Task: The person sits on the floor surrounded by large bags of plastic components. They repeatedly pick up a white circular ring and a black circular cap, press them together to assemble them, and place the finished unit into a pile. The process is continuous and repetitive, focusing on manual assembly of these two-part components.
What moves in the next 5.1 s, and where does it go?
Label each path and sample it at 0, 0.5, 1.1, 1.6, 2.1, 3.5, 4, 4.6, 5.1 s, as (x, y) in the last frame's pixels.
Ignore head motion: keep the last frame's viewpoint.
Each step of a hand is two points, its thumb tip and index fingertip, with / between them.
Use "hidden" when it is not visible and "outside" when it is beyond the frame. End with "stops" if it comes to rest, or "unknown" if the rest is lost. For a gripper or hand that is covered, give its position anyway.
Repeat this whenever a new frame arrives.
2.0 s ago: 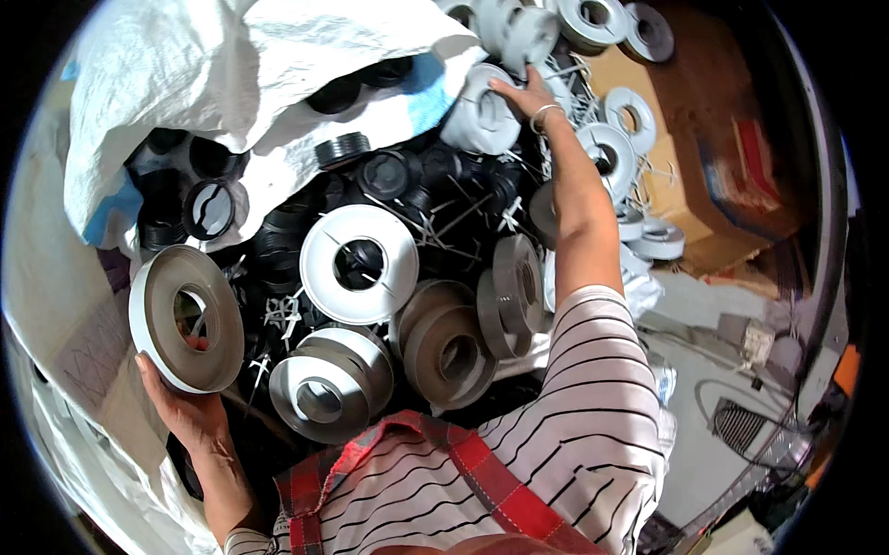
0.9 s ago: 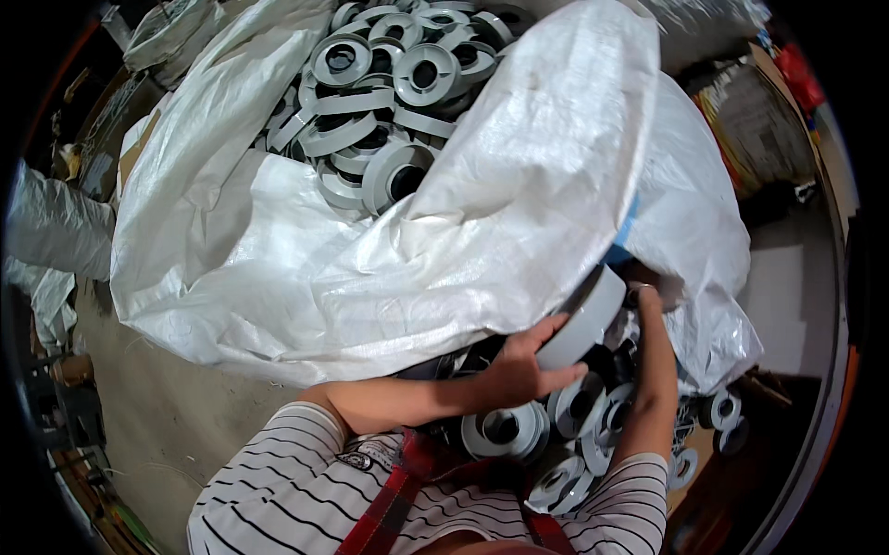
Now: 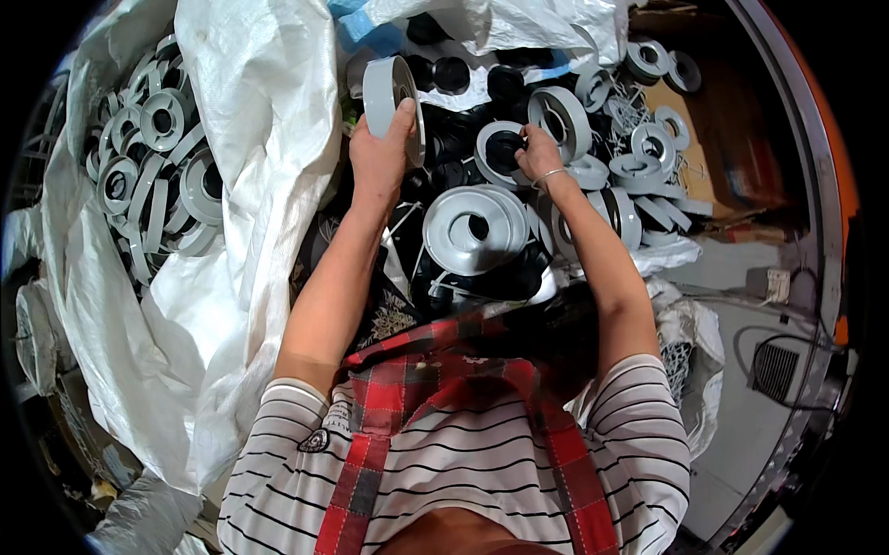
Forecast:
grey plastic ring: (393, 111) (460, 196) (471, 265) (465, 260) hidden hidden hidden hidden hidden
black threaded cap: (506, 150) (488, 187) (490, 268) (484, 254) hidden hidden hidden hidden hidden
grey plastic ring: (468, 230) (468, 230) (468, 230) (468, 230) (468, 230) (464, 279) (449, 256) (149, 233) hidden
black threaded cap: hidden hidden hidden hidden hidden (484, 284) (474, 258) (146, 230) hidden
grey plastic ring: (495, 225) (495, 225) (495, 225) (495, 225) (495, 225) (495, 225) (495, 225) (452, 232) (396, 244)
left hand: (409, 105)/(408, 114) (442, 191)/(460, 184) (455, 254)/(465, 249) (468, 282)/(466, 256) (396, 204)/(397, 206) (458, 283)/(469, 279) (469, 292)/(467, 274) (416, 250)/(420, 246) (400, 238)/(401, 239)
right hand: (522, 148)/(521, 130) (487, 226)/(499, 199) (495, 292)/(485, 240) (478, 287)/(488, 243) (497, 223)/(511, 225) (491, 312)/(480, 272) (478, 287)/(479, 267) (466, 292)/(463, 255) (392, 177)/(392, 132)

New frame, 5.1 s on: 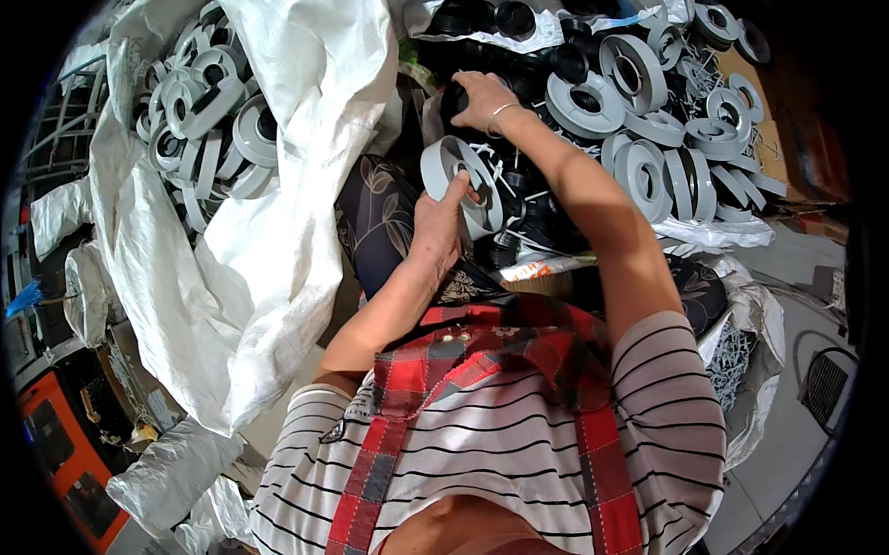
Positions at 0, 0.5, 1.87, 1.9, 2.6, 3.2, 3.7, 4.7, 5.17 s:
grey plastic ring: (461, 186) (496, 179) (166, 88) (176, 108) (231, 116) stops
black threaded cap: (457, 100) (511, 172) (149, 90) (161, 103) (231, 108) stops
grey plastic ring: (585, 103) (585, 103) (586, 104) (590, 110) (465, 161) (518, 191) (503, 162) (190, 199) (248, 277)
black threaded cap: hidden hidden hidden hidden (507, 123) (528, 185) (523, 152) (178, 202) (245, 281)
grey plastic ring: (632, 72) (632, 72) (632, 72) (632, 72) (632, 72) (632, 72) (632, 72) (599, 68) (500, 150)
left hand: (463, 176)/(465, 179) (482, 177)/(495, 173) (429, 124)/(374, 66) (450, 132)/(409, 80) (471, 161)/(474, 153) (500, 190)/(516, 190) (520, 204)/(520, 181) (475, 115)/(469, 105) (506, 136)/(508, 138)
right hand: (457, 118)/(455, 73) (528, 210)/(509, 151) (563, 124)/(577, 112) (559, 123)/(576, 113) (520, 156)/(520, 144) (559, 231)/(532, 180) (525, 193)/(538, 142) (611, 102)/(622, 82) (572, 100)/(576, 91)

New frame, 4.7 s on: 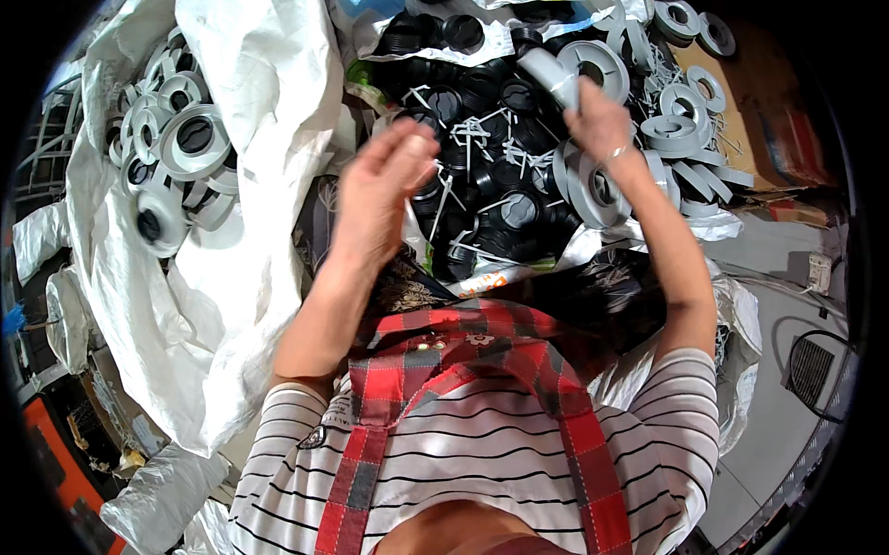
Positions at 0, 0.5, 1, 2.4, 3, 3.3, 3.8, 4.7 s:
grey plastic ring: (160, 222) (216, 299) stops
black threaded cap: (149, 225) (214, 302) stops
grey plastic ring: (553, 78) (454, 166) (476, 148) (107, 124) (171, 263) stops
black threaded cap: hidden (528, 103) (492, 146) hidden (165, 268) stops
grey plastic ring: (594, 75) (594, 75) (594, 75) (585, 72) (527, 159) (455, 115) (496, 135) (471, 163)
black threaded cap: hidden hidden hidden hidden hidden (552, 75) (513, 125) (498, 152)
grey plastic ring: hidden hidden (601, 178) (601, 178) (601, 178) (507, 185) hidden hidden
left hand: (410, 138)/(411, 126) (454, 153)/(457, 154) (467, 155)/(478, 145) (112, 146)/(58, 167) (518, 138)/(522, 149) (475, 138)/(463, 131) (475, 131)/(487, 126) (476, 176)/(482, 166)
right hand: (565, 111)/(576, 90) (530, 111)/(534, 101) (503, 180)/(506, 115) (581, 71)/(617, 51) (544, 189)/(545, 157) (546, 80)/(562, 72) (508, 153)/(516, 87) (502, 151)/(520, 191)

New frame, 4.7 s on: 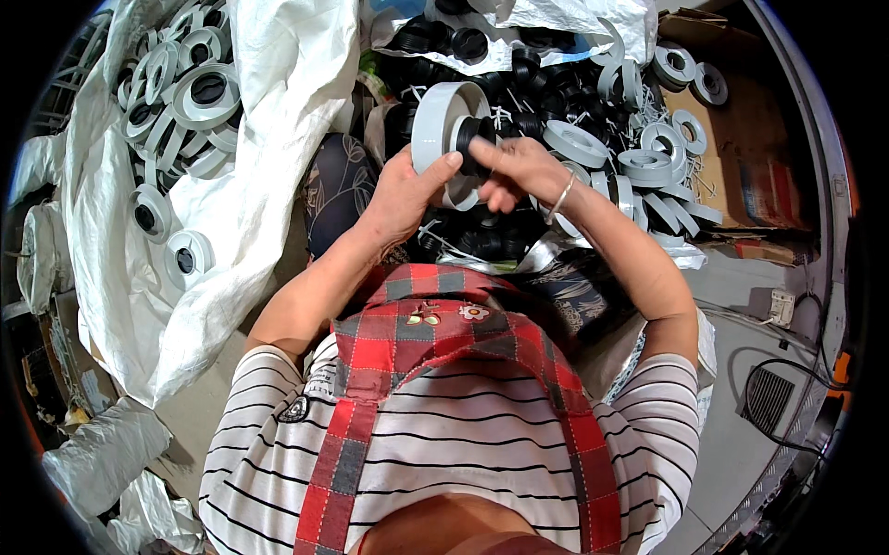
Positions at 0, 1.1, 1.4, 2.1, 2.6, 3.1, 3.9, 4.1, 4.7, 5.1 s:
grey plastic ring: hidden (425, 148) (425, 144) (464, 163) (457, 155) (181, 5) (212, 220) stops
black threaded cap: hidden hidden (467, 127) (480, 163) (478, 154) (170, 8) (211, 223) stops
grey plastic ring: (575, 143) (575, 143) (575, 143) (575, 143) (575, 143) (584, 138) (432, 130) (470, 134) (470, 152) (280, 23)
black threaded cap: hidden hidden hidden hidden hidden hidden (490, 108) (487, 137) (487, 152) (320, 15)
grey plastic ring: hidden hidden hidden hidden hidden hidden hidden hidden (628, 200) (613, 160)
left hand: (453, 154)/(459, 150) (424, 133)/(428, 138) (431, 134)/(435, 136) (462, 155)/(474, 155) (463, 161)/(466, 158) (354, 16)/outside (437, 127)/(441, 121) (462, 120)/(474, 122) (475, 154)/(484, 146) (368, 56)/(320, 41)
right hand: (479, 140)/(490, 182) (466, 111)/(474, 102) (471, 137)/(477, 133) (485, 154)/(498, 179) (480, 166)/(491, 157) (557, 146)/(575, 143) (503, 94)/(508, 93) (488, 133)/(499, 118) (508, 156)/(517, 201) (573, 142)/(600, 128)

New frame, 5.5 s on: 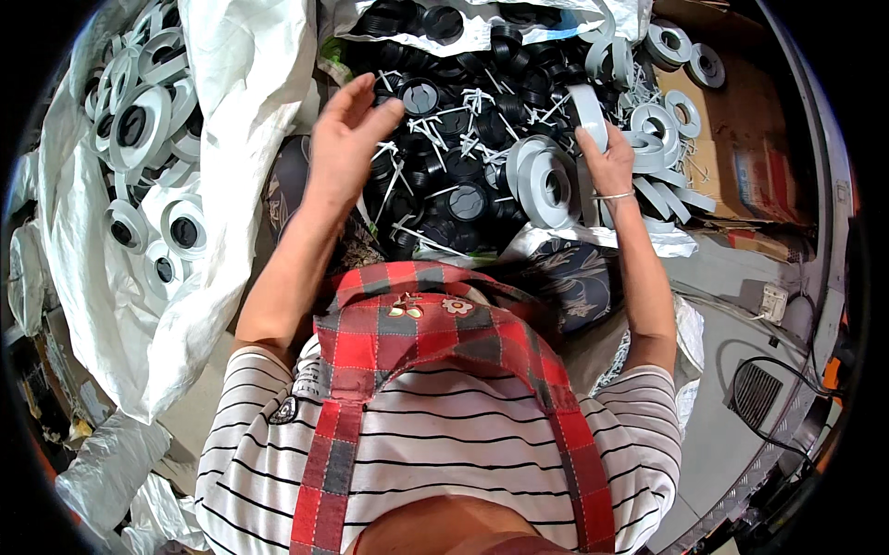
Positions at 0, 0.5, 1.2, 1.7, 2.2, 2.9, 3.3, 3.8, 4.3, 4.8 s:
grey plastic ring: (589, 119) (403, 119) (463, 164) (463, 164) (457, 175) (72, 103) (93, 194) hidden hidden hidden
black threaded cap: hidden hidden (482, 163) (490, 158) (481, 169) (69, 112) (91, 202) hidden hidden hidden
grey plastic ring: (549, 187) (549, 187) (549, 187) (549, 187) (549, 187) (549, 187) (457, 142) (414, 131) (455, 136) (460, 153)
black threaded cap: hidden hidden hidden hidden hidden hidden hidden (526, 104) (480, 135) (484, 161)
left hand: (395, 102)/(375, 77) (410, 118)/(410, 113) (444, 147)/(460, 151) (464, 176)/(472, 165) (444, 164)/(463, 164) (139, 77)/(90, 70) (427, 121)/(439, 124) (424, 113)/(418, 116) (438, 123)/(454, 125) (455, 154)/(470, 146)
right hand: (578, 134)/(589, 120) (500, 135)/(478, 103) (495, 191)/(473, 140) (480, 194)/(496, 131) (472, 208)/(475, 150) (575, 177)/(596, 176) (484, 191)/(476, 164) (517, 108)/(525, 95) (468, 147)/(487, 104) (483, 157)/(499, 159)

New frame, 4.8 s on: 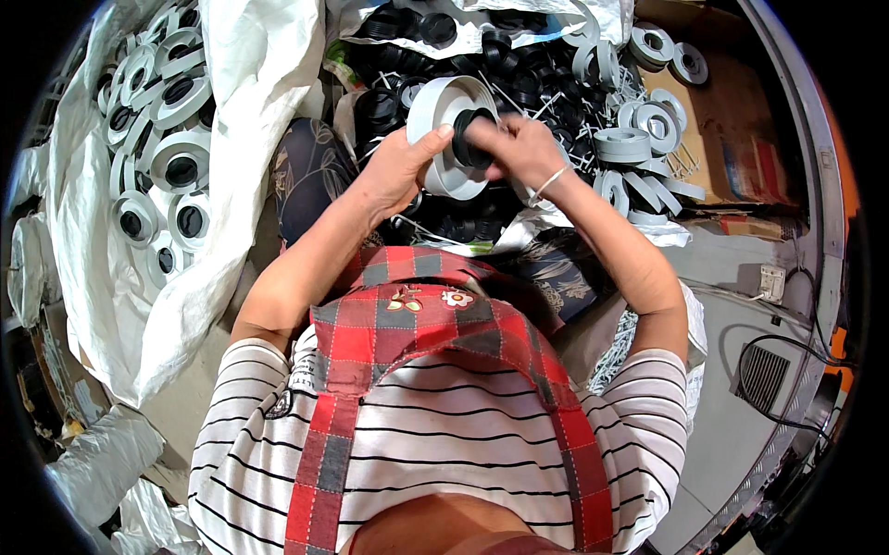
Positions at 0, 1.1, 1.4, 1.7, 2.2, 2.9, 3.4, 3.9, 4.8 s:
grey plastic ring: hidden (401, 116) (407, 121) (446, 121) (455, 153) outside (176, 73) stops
black threaded cap: hidden hidden hidden (473, 120) (476, 158) (296, 87) (171, 68) stops
grey plastic ring: hidden (522, 145) (522, 145) (522, 145) (522, 145) (534, 154) (400, 122) (412, 122) (468, 143)
black threaded cap: hidden hidden hidden hidden hidden hidden hidden (504, 107) (487, 145)
left hand: (445, 124)/(460, 123) (402, 110)/(402, 110) (411, 102)/(407, 107) (431, 98)/(445, 105) (442, 126)/(458, 138) outside (416, 118)/(417, 125) (427, 112)/(424, 116) (458, 131)/(472, 134)
right hand: (471, 131)/(487, 141) (490, 104)/(503, 87) (503, 108)/(506, 96) (484, 95)/(487, 94) (480, 184)/(468, 120) (518, 169)/(544, 143) (489, 108)/(492, 96) (496, 113)/(499, 100) (489, 171)/(486, 116)

